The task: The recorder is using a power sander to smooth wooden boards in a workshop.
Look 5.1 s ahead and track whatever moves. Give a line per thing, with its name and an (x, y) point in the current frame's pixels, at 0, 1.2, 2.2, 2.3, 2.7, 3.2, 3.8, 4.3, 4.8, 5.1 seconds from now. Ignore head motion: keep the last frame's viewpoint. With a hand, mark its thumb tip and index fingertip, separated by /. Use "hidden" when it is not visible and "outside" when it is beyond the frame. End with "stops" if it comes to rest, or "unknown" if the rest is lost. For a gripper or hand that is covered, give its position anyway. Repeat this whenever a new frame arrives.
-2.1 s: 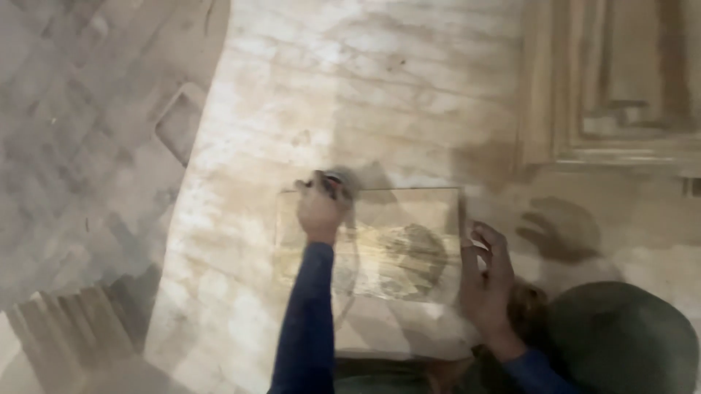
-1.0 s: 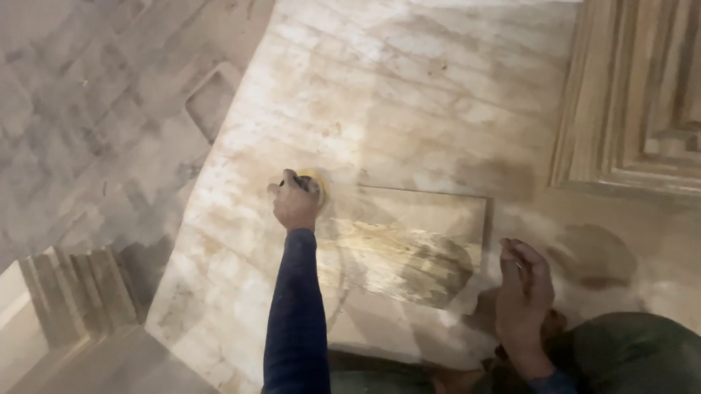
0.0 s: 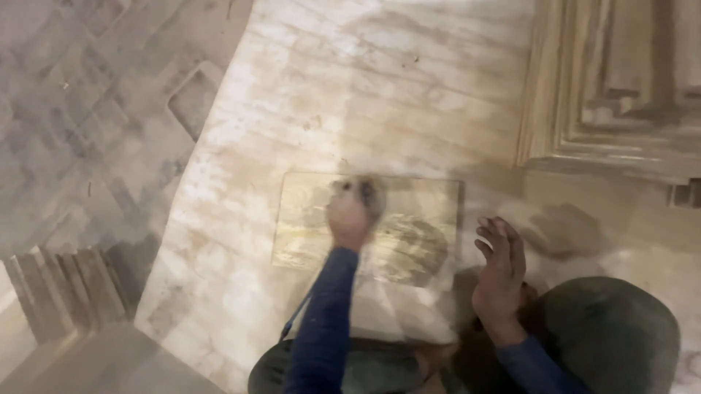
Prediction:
round power sander with blue hose: (360, 198) (389, 220) (432, 238) (439, 234) (349, 206) (329, 214) (434, 253) (291, 237) (436, 258) (403, 264)
wooden board with grooves and two holes: (367, 229) (367, 229) (367, 222) (366, 218) (377, 217) (386, 223) (372, 229) stops
left hand: (370, 193)/(362, 182) (406, 225)/(392, 200) (449, 229)/(431, 212) (457, 230)/(440, 203) (366, 194)/(334, 165) (351, 207)/(308, 185) (463, 249)/(437, 209) (311, 219)/(269, 202) (473, 268)/(447, 222) (425, 272)/(421, 237)
right hand: (500, 235)/(495, 222) (504, 238)/(501, 226) (467, 217)/(472, 209) (467, 217)/(475, 208) (479, 214)/(482, 210) (479, 216)/(479, 207) (509, 242)/(502, 224) (489, 234)/(489, 222) (490, 236)/(492, 224) (495, 234)/(498, 224)

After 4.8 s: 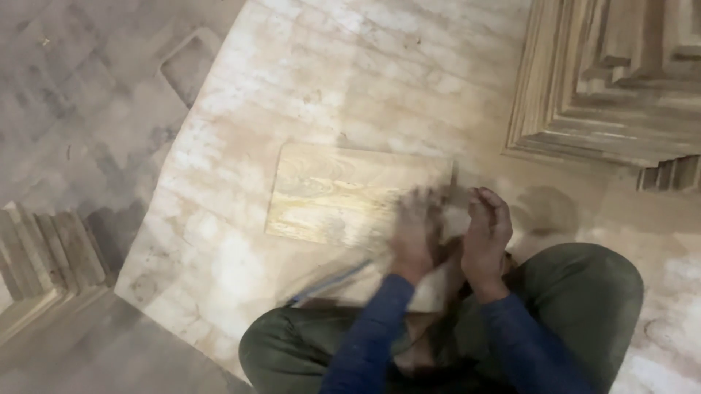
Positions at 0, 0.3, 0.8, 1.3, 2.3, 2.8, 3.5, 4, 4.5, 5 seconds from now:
round power sander with blue hose: (424, 228) (391, 233) (286, 217) (438, 258) (400, 217) (350, 190) (426, 176) (344, 155) (359, 141) (441, 181)
left hand: (458, 238)/(436, 194) (412, 242)/(410, 208) (302, 216)/(278, 187) (452, 257)/(456, 234) (418, 212)/(405, 193) (362, 187)/(351, 169) (436, 173)/(424, 148) (356, 152)/(340, 135) (369, 129)/(351, 121) (456, 180)/(454, 162)
right hand: (477, 206)/(479, 195) (481, 205)/(485, 196) (476, 206)/(478, 196) (484, 208)/(484, 196) (481, 206)/(484, 196) (484, 204)/(488, 193) (489, 199)/(486, 188) (498, 202)/(495, 193) (491, 199)/(486, 189) (499, 200)/(496, 188)

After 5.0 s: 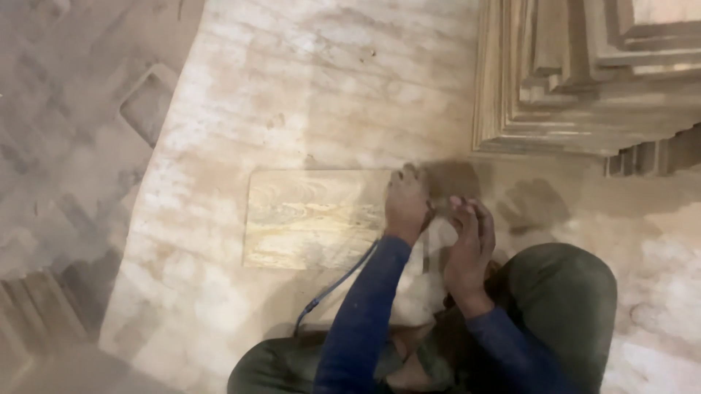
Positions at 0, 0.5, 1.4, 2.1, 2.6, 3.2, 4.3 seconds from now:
round power sander with blue hose: (412, 197) (425, 241) (302, 182) (302, 206) (344, 217) (349, 260) (204, 303)
wooden board with grooves and two holes: (337, 220) (337, 220) (337, 220) (337, 220) (337, 220) (337, 220) (310, 232)
left hand: (426, 195)/(421, 176) (437, 241)/(434, 225) (312, 170)/(287, 161) (311, 206)/(289, 187) (353, 214)/(337, 197) (363, 265)/(352, 238) (228, 311)/(226, 306)
right hand: (469, 212)/(465, 199) (468, 217)/(463, 203) (457, 215)/(453, 203) (468, 216)/(466, 208) (462, 214)/(458, 205) (458, 215)/(456, 206) (386, 276)/(387, 252)

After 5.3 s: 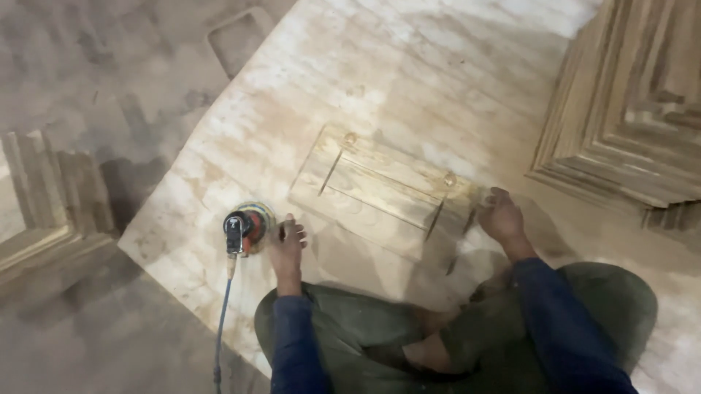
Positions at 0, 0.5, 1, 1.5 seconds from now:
round power sander with blue hose: (248, 228) (249, 227) (284, 210) (304, 192)
left hand: (291, 216)/(297, 222) (258, 214)/(236, 212) (294, 203)/(277, 193) (316, 184)/(304, 178)
right hand: (476, 207)/(493, 191) (467, 200)/(475, 202) (457, 197)/(473, 200) (450, 198)/(477, 187)

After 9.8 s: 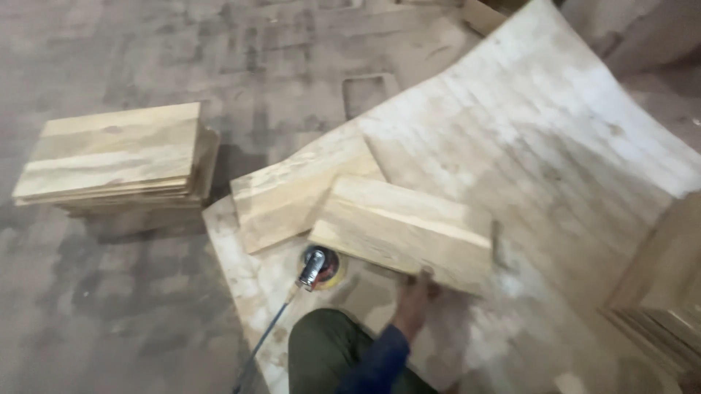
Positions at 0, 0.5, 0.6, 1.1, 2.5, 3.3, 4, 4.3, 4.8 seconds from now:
round power sander with blue hose: (319, 267) (319, 267) (319, 267) (328, 260) (556, 292) (539, 292) (423, 229) (398, 247) (404, 296)
wooden board with pale stripe: (403, 233) (455, 279) (463, 285) (468, 285) (472, 290) (472, 290) (476, 308) (471, 303) (468, 299)
left hand: (424, 269)/(429, 270) (458, 337)/(461, 340) (418, 317)/(418, 308) (341, 258)/(325, 241) (574, 308)/(577, 294) (556, 298)/(554, 279) (432, 224)/(424, 212) (411, 249)/(401, 228) (421, 309)/(418, 298)

